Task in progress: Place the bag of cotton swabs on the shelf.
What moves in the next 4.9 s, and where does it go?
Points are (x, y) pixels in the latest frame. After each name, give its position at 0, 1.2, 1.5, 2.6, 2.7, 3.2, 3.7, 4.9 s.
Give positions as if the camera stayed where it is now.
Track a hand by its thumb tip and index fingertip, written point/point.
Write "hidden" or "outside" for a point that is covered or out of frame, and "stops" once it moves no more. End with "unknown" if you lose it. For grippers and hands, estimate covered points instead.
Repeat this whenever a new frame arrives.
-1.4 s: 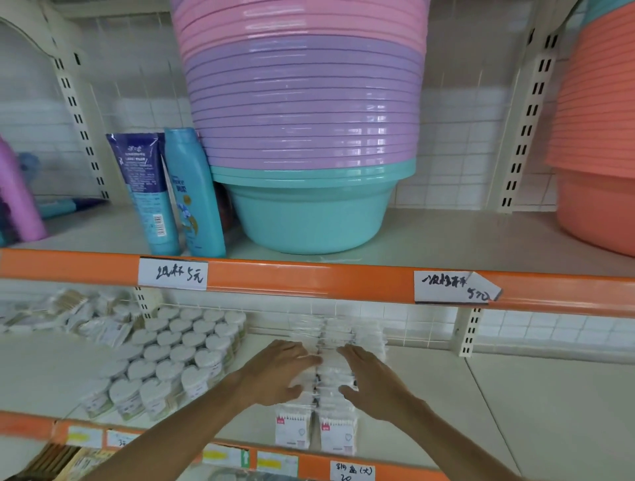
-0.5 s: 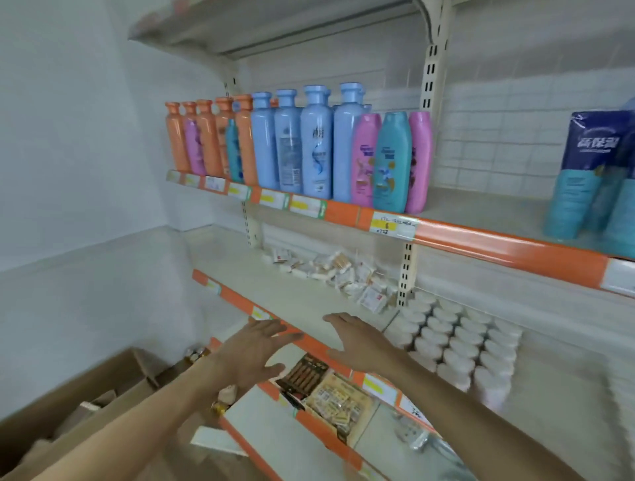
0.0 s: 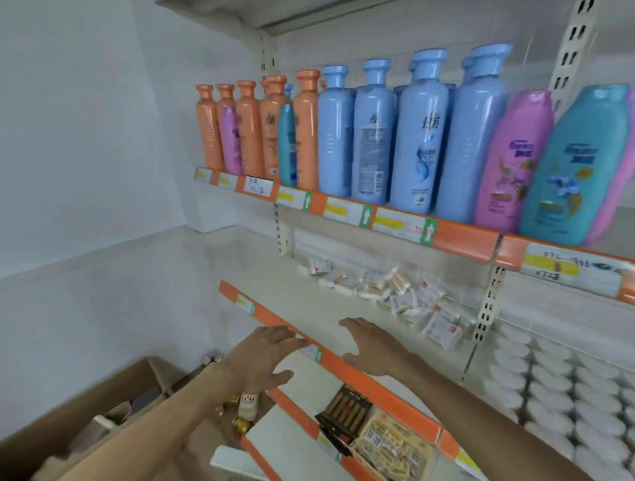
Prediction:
white cotton swab bag with red logo: (319, 267) (319, 267) (320, 269) (285, 290) (283, 289) (305, 308) (416, 439) outside
white cotton swab bag with red logo: (345, 287) (316, 271) (309, 275) (281, 276) (281, 277) (305, 298) (415, 454) hidden
left hand: (296, 369)/(309, 336) (283, 271)/(297, 259) (307, 271)/(317, 255) (271, 291)/(289, 281) (270, 292)/(287, 280) (289, 311)/(315, 301) (391, 453)/(436, 433) outside
right hand: (342, 353)/(340, 316) (320, 284)/(330, 269) (311, 294)/(327, 275) (286, 296)/(310, 287) (285, 299)/(311, 288) (316, 328)/(342, 312) outside unknown

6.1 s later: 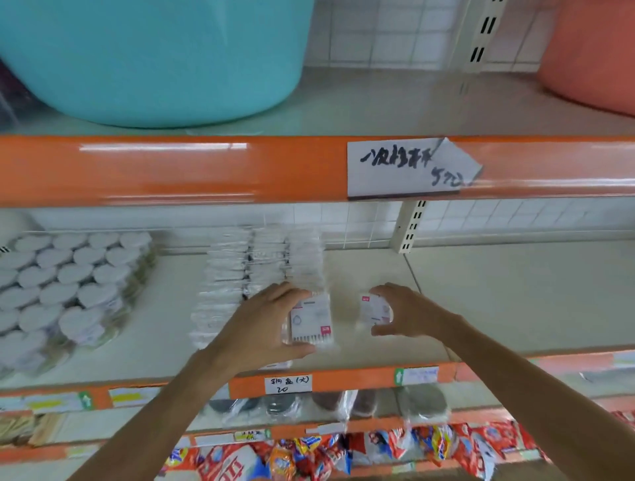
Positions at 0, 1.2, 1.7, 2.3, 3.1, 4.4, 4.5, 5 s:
white cotton swab bag with red logo: (311, 319) (328, 279) (323, 313) (313, 318) hidden hidden hidden hidden
white cotton swab bag with red logo: (375, 309) (416, 316) (416, 316) (410, 309) (405, 303) (319, 330) (317, 328) (313, 337)
left hand: (319, 346)/(313, 287) (330, 287)/(327, 267) (289, 297)/(286, 274) (291, 309)/(289, 284) (373, 299)/(368, 271) (282, 353)/(287, 327) (282, 354)/(285, 328) (244, 379)/(257, 351)
right hand: (370, 332)/(371, 289) (340, 288)/(334, 254) (334, 310)/(332, 297) (328, 310)/(333, 287) (391, 321)/(391, 275) (325, 322)/(330, 310) (323, 322)/(329, 310) (323, 343)/(335, 308)

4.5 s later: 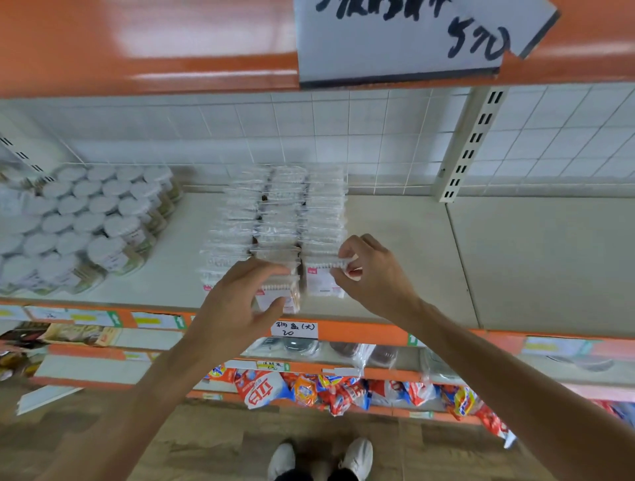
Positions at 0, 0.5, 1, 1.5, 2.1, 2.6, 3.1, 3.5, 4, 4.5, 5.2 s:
left hand: (280, 300)/(287, 274) (238, 320)/(254, 294) outside outside outside outside outside outside outside outside outside
right hand: (333, 271)/(342, 260) (329, 294)/(345, 258) outside outside outside outside outside outside outside outside outside

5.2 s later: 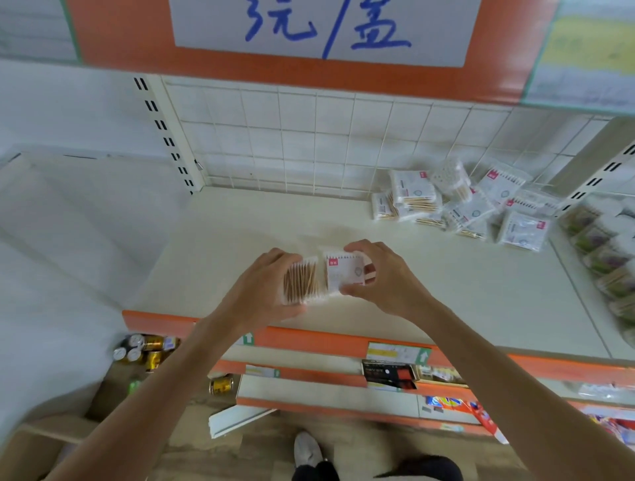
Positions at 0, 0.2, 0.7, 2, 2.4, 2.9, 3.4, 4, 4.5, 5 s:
clear bag of wooden cotton swabs: (302, 280) (320, 282) (386, 305) outside outside outside outside outside outside outside
white cotton swab bag with red logo: (344, 272) (362, 290) (445, 313) outside outside outside outside outside outside outside
left hand: (308, 305)/(301, 254) (324, 305)/(320, 255) (396, 341)/(400, 279) outside outside outside outside outside outside outside
right hand: (340, 287)/(344, 251) (365, 289)/(365, 268) (462, 313)/(460, 295) outside outside outside outside outside outside outside

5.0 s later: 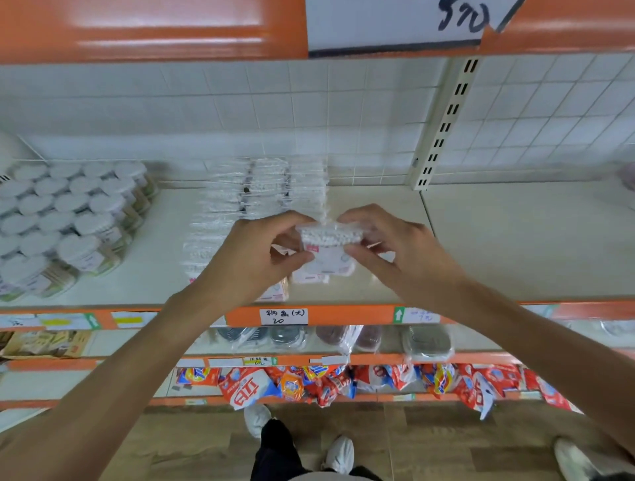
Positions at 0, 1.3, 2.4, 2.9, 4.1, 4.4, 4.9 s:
clear bag of wooden cotton swabs: (328, 249) (312, 282) (312, 282) (312, 282) (312, 282) hidden hidden
white cotton swab bag with red logo: (385, 258) hidden (386, 246) (353, 169) (342, 180) (342, 180) hidden
left hand: (309, 258)/(315, 227) (281, 263)/(288, 245) (372, 245)/(374, 219) (320, 189)/(323, 156) (314, 231)/(327, 198) (171, 296)/(190, 250) outside
right hand: (350, 245)/(342, 224) (347, 264)/(355, 246) (400, 245)/(398, 228) (361, 163)/(359, 152) (357, 221)/(364, 191) (218, 277)/(215, 223) outside

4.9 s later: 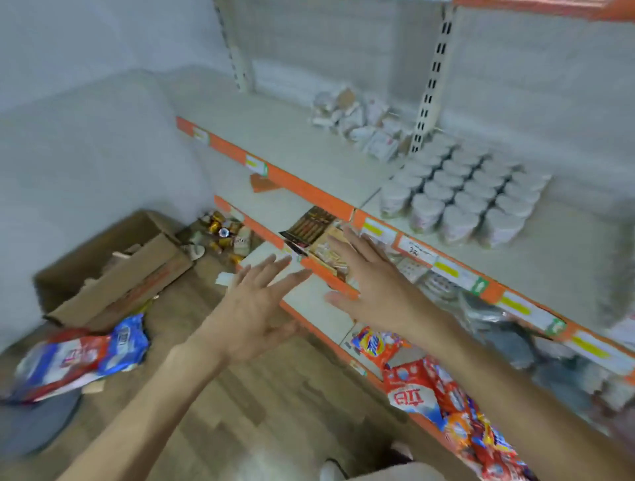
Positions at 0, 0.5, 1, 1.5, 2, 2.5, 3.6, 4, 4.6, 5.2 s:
white cotton swab bag with red logo: (325, 101) (325, 101) (325, 101) (325, 101) (327, 106) (287, 121) (271, 132) (264, 135) (306, 155) (418, 230)
cotton swab pack with green and purple label: (345, 97) (345, 97) (345, 97) (345, 97) (345, 97) (330, 117) (300, 140) (293, 146) (338, 173) (477, 283)
left hand: (305, 323)/(311, 266) (234, 241)/(244, 207) (230, 177)/(246, 159) (255, 135)/(269, 116) (314, 105)/(325, 96) (278, 122)/(286, 112) (259, 127)/(266, 116) (253, 130)/(260, 120) (294, 147)/(306, 136) (403, 221)/(425, 206)
right hand: (325, 293)/(328, 232) (254, 224)/(259, 184) (254, 175)/(265, 146) (265, 131)/(283, 109) (293, 124)/(315, 101) (311, 122)/(327, 95) (277, 142)/(288, 122) (274, 145)/(283, 131) (312, 165)/(335, 146) (443, 267)/(488, 261)

